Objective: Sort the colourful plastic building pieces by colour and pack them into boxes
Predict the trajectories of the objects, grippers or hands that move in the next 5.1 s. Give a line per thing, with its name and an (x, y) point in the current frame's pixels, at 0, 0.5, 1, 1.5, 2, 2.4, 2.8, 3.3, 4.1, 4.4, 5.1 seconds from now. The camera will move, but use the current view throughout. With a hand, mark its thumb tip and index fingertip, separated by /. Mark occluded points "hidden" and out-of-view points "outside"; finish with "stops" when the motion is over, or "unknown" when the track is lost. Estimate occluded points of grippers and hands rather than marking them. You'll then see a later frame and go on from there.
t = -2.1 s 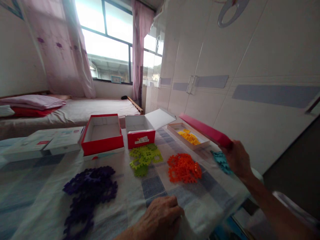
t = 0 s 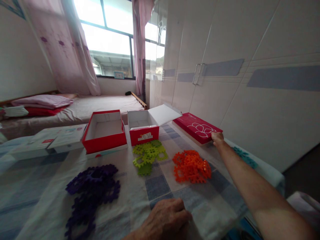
flat crimson lid with flower outline: (197, 126) (198, 128) (201, 132) stops
red box with hinged lid: (143, 128) (143, 128) (143, 128) (143, 128) (143, 128) (143, 128) (143, 128) (141, 125) (172, 131) stops
bunch of teal pieces: (244, 157) (244, 157) (244, 157) (244, 157) (244, 157) (244, 157) (244, 157) (244, 157) (244, 157) (244, 157) (234, 159)

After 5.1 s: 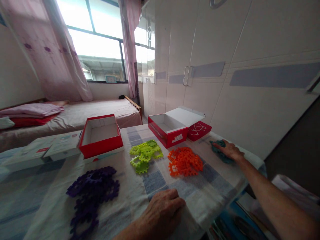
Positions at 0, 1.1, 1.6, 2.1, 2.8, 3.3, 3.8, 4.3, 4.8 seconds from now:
bunch of teal pieces: (222, 151) (216, 149) (204, 126) (164, 128) stops
single teal piece: hidden hidden (224, 156) (224, 156) (224, 156) (223, 159) (221, 154) (222, 152) (167, 125)
right hand: (214, 143)/(223, 140) (211, 145)/(211, 140) (204, 122)/(205, 121) (175, 114)/(176, 113) (218, 153)/(226, 149) (222, 148)/(221, 145) (216, 153)/(221, 151) (217, 148)/(221, 148) unknown

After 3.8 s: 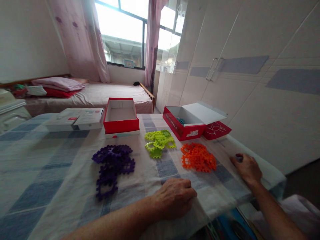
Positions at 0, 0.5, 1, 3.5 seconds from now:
single teal piece: (238, 159) (242, 157) (188, 118) hidden
left hand: (191, 199)/(191, 201) (189, 199)/(189, 202) (190, 199)/(189, 202) (182, 163)/(187, 158)

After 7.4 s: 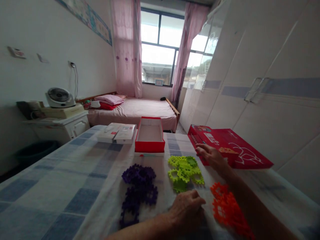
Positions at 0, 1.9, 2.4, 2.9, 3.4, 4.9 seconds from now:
deep red box with white interior: (150, 135) (318, 226) outside stops
large bunch of orange pieces: (229, 210) (229, 210) (229, 210) (224, 201) (221, 199) outside
left hand: (201, 213)/(207, 207) (198, 207)/(205, 207) (198, 208)/(204, 207) (198, 209)/(205, 206) stops
right hand: (198, 148)/(195, 147) outside (243, 208)/(248, 187) (229, 202)/(231, 187) (231, 206)/(235, 198) (213, 211)/(215, 191)

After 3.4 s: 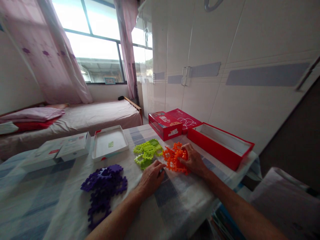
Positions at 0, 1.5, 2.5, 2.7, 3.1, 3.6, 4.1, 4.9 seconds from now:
large bunch of orange pieces: (176, 157) (220, 141) stops
small bunch of orange pieces: hidden (171, 158) (191, 138) (212, 122) (213, 136) hidden hidden hidden
round orange gear piece: hidden hidden (169, 154) (169, 154) (169, 154) (171, 154) (174, 150) (194, 158)
orange triangular piece: hidden hidden (188, 163) (188, 163) (188, 163) (188, 163) (188, 163) (196, 165)
left hand: (162, 172)/(167, 168) (163, 172)/(168, 168) (162, 172)/(167, 167) (162, 172)/(167, 167) (162, 172)/(167, 167) (172, 161)/(174, 154) (174, 151)/(175, 153) (196, 163)/(196, 161)
right hand: (181, 157)/(182, 151) (172, 168)/(172, 155) (189, 137)/(194, 135) (210, 118)/(216, 118) (190, 139)/(187, 139) (186, 144)/(183, 144) (193, 141)/(189, 140) (213, 153)/(209, 153)

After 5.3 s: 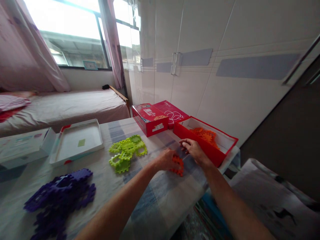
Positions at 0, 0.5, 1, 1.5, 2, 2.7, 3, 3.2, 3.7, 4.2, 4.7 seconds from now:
round orange gear piece: (177, 161) (157, 148) (182, 130) (170, 142) (170, 142) (169, 142) (193, 121) hidden hidden hidden hidden
orange triangular piece: (178, 170) (159, 149) (187, 131) hidden hidden hidden hidden hidden hidden hidden hidden
shallow white box lid: (78, 142) (78, 142) (78, 142) (78, 142) (78, 142) (78, 142) (78, 142) (78, 142) (78, 142) (78, 139) (87, 129)
left hand: (180, 168)/(179, 158) (157, 144)/(155, 145) (169, 123)/(166, 121) (135, 175)/(141, 169) (122, 183)/(129, 178) (122, 184)/(130, 178) (122, 184)/(130, 178) (122, 185)/(130, 179) (123, 185)/(130, 179) (75, 158)/(79, 149) (70, 150)/(77, 147)
right hand: (183, 145)/(179, 143) (162, 144)/(160, 145) (164, 144)/(162, 144) (170, 140)/(173, 135) (176, 137)/(174, 137) (172, 145)/(169, 138) (194, 121)/(197, 114) (189, 131)/(193, 128) (156, 137)/(155, 131) (133, 144)/(135, 139) (130, 143)/(130, 136)

